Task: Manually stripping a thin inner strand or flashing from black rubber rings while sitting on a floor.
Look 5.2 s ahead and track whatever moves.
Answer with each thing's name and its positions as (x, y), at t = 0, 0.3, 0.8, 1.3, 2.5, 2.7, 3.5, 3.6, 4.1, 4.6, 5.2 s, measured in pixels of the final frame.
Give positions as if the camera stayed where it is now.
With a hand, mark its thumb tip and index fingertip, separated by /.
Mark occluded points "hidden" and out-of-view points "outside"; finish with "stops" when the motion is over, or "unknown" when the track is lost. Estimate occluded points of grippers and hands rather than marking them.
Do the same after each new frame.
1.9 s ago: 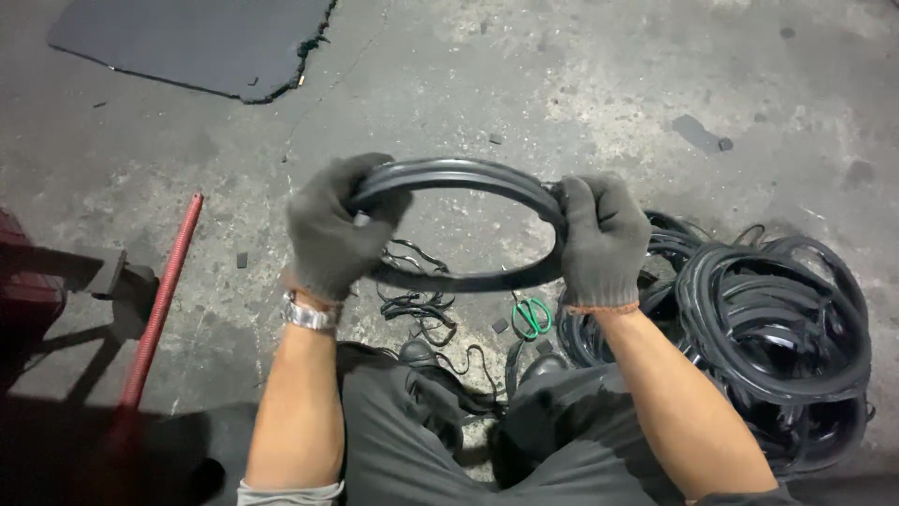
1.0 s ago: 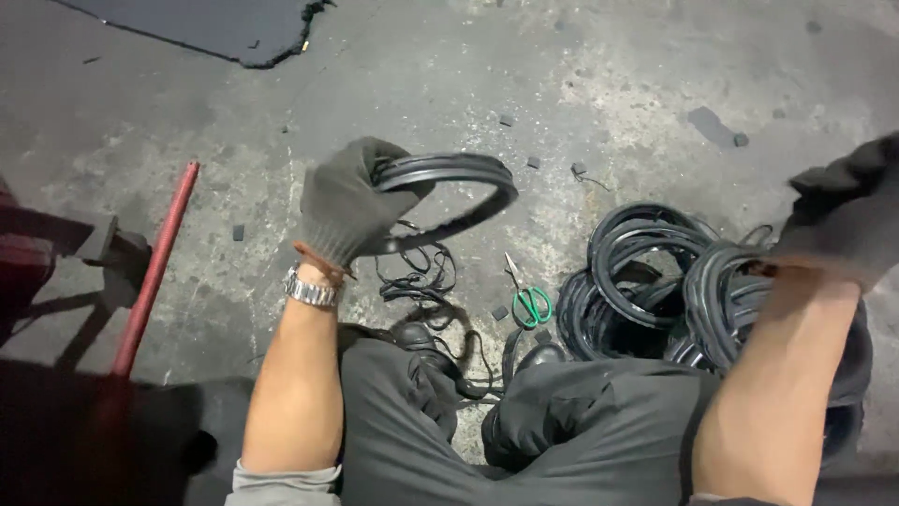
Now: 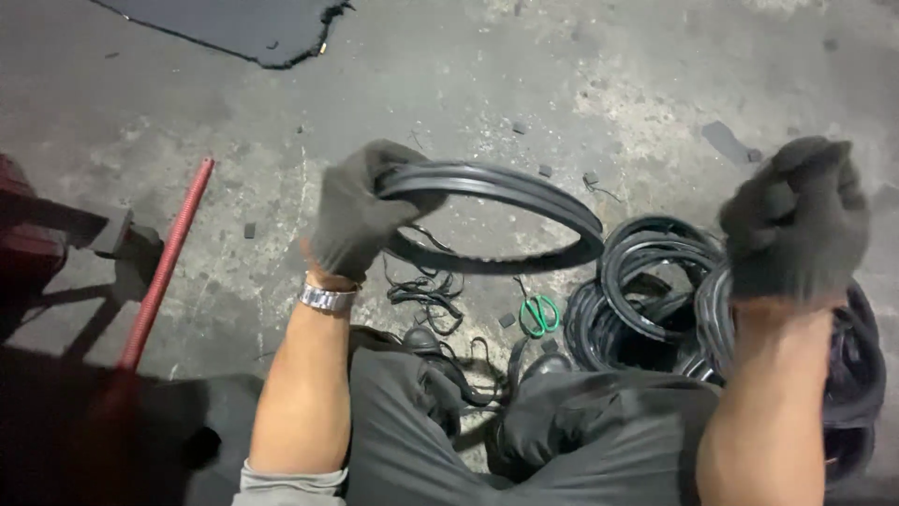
black rubber ring: (485, 216) (493, 201) (540, 255) (642, 227) (581, 253) (594, 236) (619, 259) (620, 265) (613, 232) (641, 223) (616, 231)
left hand: (435, 194)/(420, 165) (472, 220)/(453, 174) (514, 214)/(519, 203) (350, 95)/(384, 158) (546, 205)/(554, 203) (404, 142)/(411, 131) (593, 239)/(595, 206) (597, 247)/(599, 222) (310, 118)/(334, 126) (412, 152)/(416, 145) (525, 203)/(531, 190)
right hand: (820, 137)/(785, 162) (616, 224)/(614, 174) (554, 255)/(567, 228) (690, 231)/(691, 200) (580, 262)/(591, 229) (633, 242)/(639, 209) (636, 267)/(644, 231) (622, 272)/(631, 235) (690, 245)/(697, 212) (744, 244)/(750, 221) (694, 240)/(699, 216)

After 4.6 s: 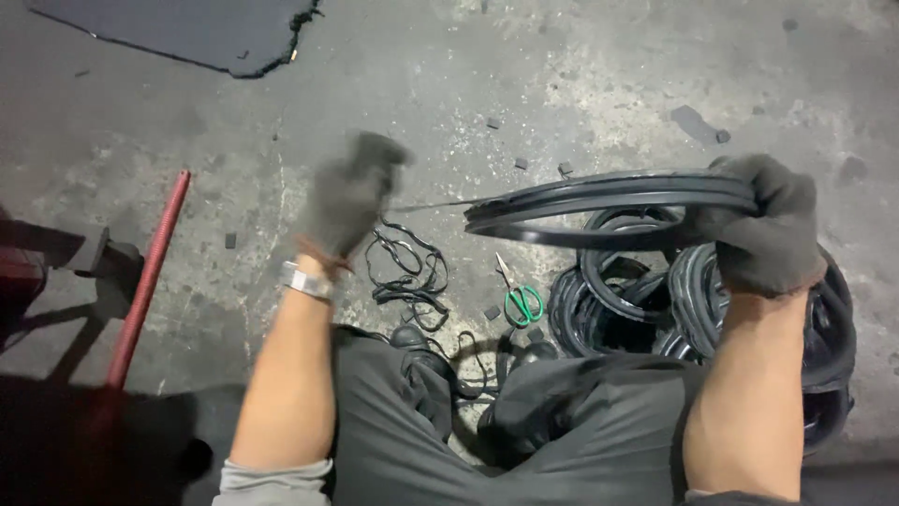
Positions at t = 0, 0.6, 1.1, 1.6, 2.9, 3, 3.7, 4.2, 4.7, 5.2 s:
black rubber ring: (611, 211) (585, 218) (531, 248) (601, 216) (654, 268) (742, 295) outside outside outside hidden
black rubber ring: (761, 320) (761, 320) (761, 320) (761, 320) (761, 320) (761, 320) (761, 320) (761, 320) (870, 233) (718, 143)
left hand: (387, 155)/(391, 148) (499, 198)/(504, 186) (362, 145)/(384, 150) (384, 180)/(370, 162) (403, 92)/(436, 123) (411, 108)/(438, 145) (505, 262)/(483, 254) (507, 292)/(464, 289) (518, 294)/(488, 281) (495, 179)/(485, 167)
right hand: (715, 226)/(719, 204) (666, 226)/(669, 202) (582, 247)/(586, 220) (671, 232)/(676, 192) (690, 296)/(702, 268) (797, 346)/(811, 324) outside (729, 402)/(755, 391) (882, 257)/outside outside

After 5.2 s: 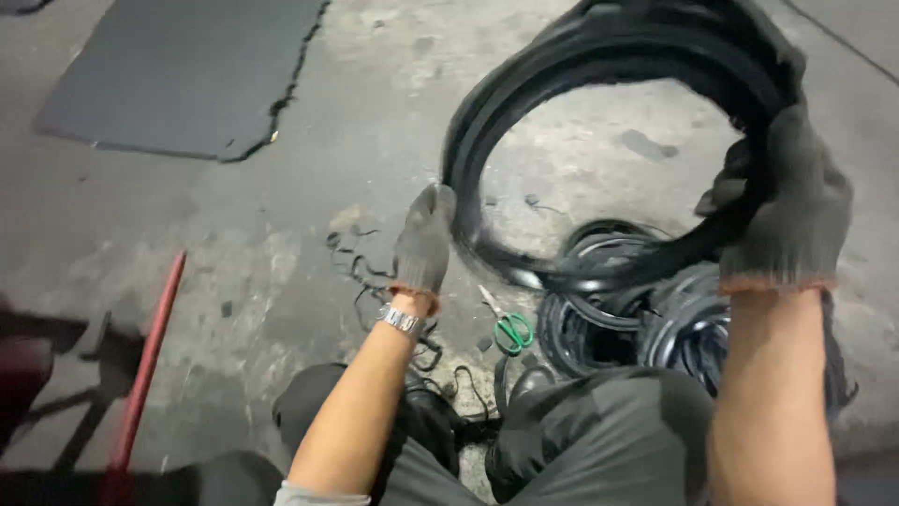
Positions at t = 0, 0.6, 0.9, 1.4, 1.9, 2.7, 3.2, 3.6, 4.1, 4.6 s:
black rubber ring: (618, 141) (454, 227) (431, 240) (531, 209) (609, 157) (534, 199) (500, 267) (489, 266) (534, 222) (613, 206)
thin black rubber strip: hidden hidden (439, 192) (311, 193) (256, 213) (418, 255) hidden hidden hidden hidden
thin black rubber strip: hidden hidden hidden hidden hidden hidden hidden (464, 216) (335, 199) (336, 290)
left hand: (448, 197)/(441, 190) (404, 203)/(432, 206) (447, 209)/(452, 208) (279, 198)/(307, 197) (243, 205)/(258, 204) (437, 203)/(416, 169) (500, 258)/(496, 236) (476, 220)/(461, 216) (250, 172)/(257, 187) (333, 218)/(320, 225)
right hand: (794, 119)/(755, 125) (535, 213)/(557, 204) (461, 265)/(472, 263) (628, 199)/(609, 185) (796, 173)/(773, 198) (658, 216)/(618, 202) (503, 239)/(516, 253) (492, 211)/(503, 236) (631, 177)/(620, 182) (776, 183)/(738, 214)

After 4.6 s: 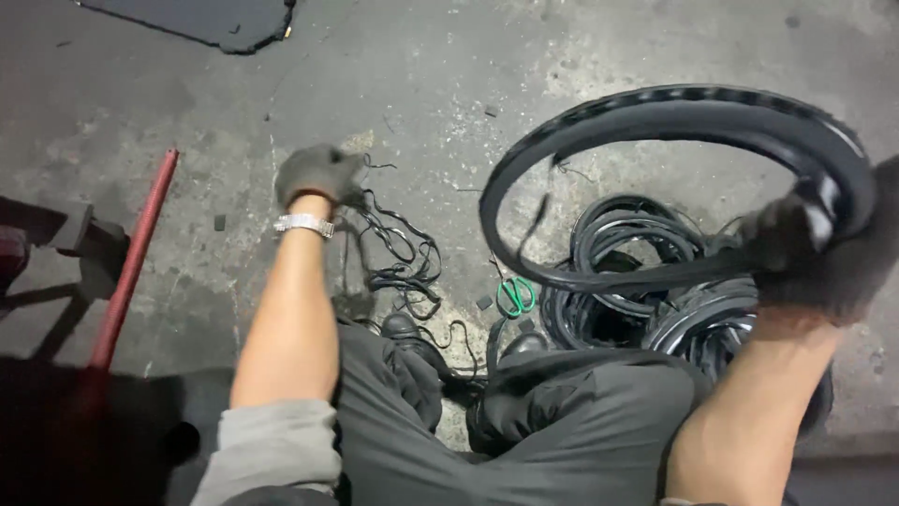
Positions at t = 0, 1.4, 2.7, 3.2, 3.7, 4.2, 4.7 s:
black rubber ring: (674, 190) (527, 205) (550, 167) (608, 199) (567, 182) (442, 152) (342, 56)
thin black rubber strip: (351, 232) (380, 200) stops
thin black rubber strip: hidden hidden hidden (615, 179) (588, 199) (627, 142) (526, 281)
left hand: (356, 152)/(341, 158) (513, 161)/(500, 134) (522, 183)/(484, 123) (547, 220)/(528, 160) (556, 216)/(523, 180) (327, 94)/(342, 113) (191, 81)/(247, 105)
right hand: (885, 197)/(825, 226) (599, 184)/(591, 197) (596, 223)/(572, 201) (690, 146)/(673, 135) (563, 211)/(586, 227) (695, 171)/(674, 175) (536, 278)/(539, 267)

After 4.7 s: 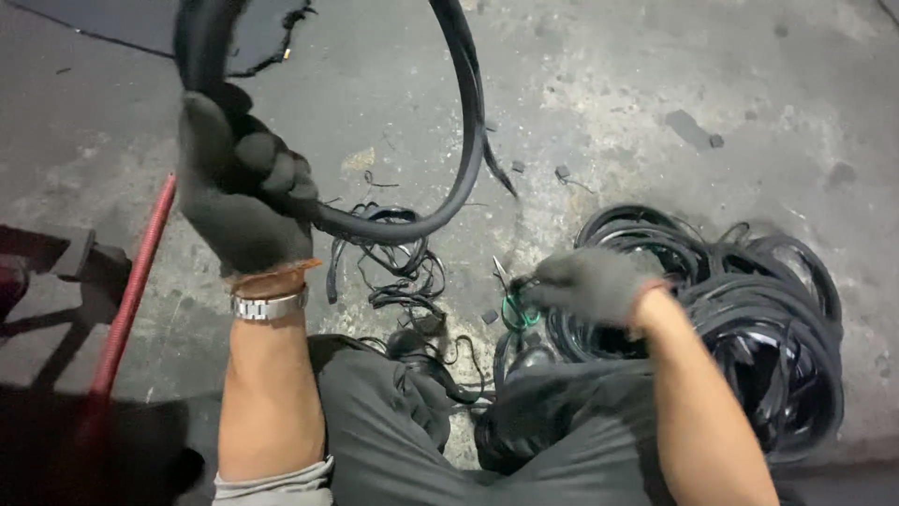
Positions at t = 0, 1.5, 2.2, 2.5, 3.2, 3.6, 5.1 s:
black rubber ring: (334, 91) (480, 220) (465, 212) (526, 249) (363, 162) (409, 155) outside
left hand: (188, 122)/(242, 141) (471, 208)/(450, 172) (468, 151)/(429, 135) (548, 250)/(507, 255) (270, 123)/(278, 108) (326, 130)/(322, 89) (434, 241)/(415, 244)
right hand: (532, 295)/(535, 283) (595, 229)/(613, 233) (595, 212)/(581, 217) (566, 204)/(559, 219) (674, 200)/(667, 214) (445, 282)/(449, 273) outside

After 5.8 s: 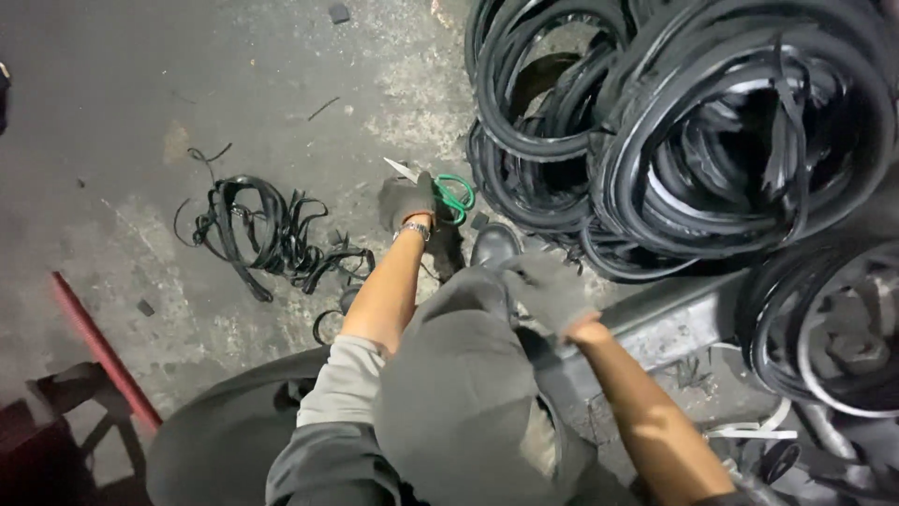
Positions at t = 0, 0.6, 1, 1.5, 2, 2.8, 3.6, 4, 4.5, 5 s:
black rubber ring: (744, 126) (744, 126) (744, 126) (744, 126) (758, 135) outside (364, 145) (355, 277) (252, 278) (44, 316)
green-handled scissors: (438, 191) (497, 240) (600, 322) (649, 371) (649, 371) hidden hidden hidden hidden hidden
thin black rubber strip: hidden hidden hidden hidden hidden hidden (247, 267) (304, 276) (390, 219) (390, 276)
left hand: (427, 178)/(409, 194) (497, 213)/(479, 207) (478, 216)/(453, 201) (351, 304)/(324, 270) (336, 309)/(307, 280) (367, 330)/(344, 290) (94, 293)/(95, 253) (197, 326)/(179, 278) (6, 293)/(58, 262) outside
right hand: (510, 276)/(509, 265) (497, 254)/(506, 218) (600, 312)/(604, 300) (702, 287)/(710, 286) (633, 165)/(683, 153) outside outside (283, 223)/(288, 195) (428, 128)/(444, 142) (434, 229)/(458, 195)

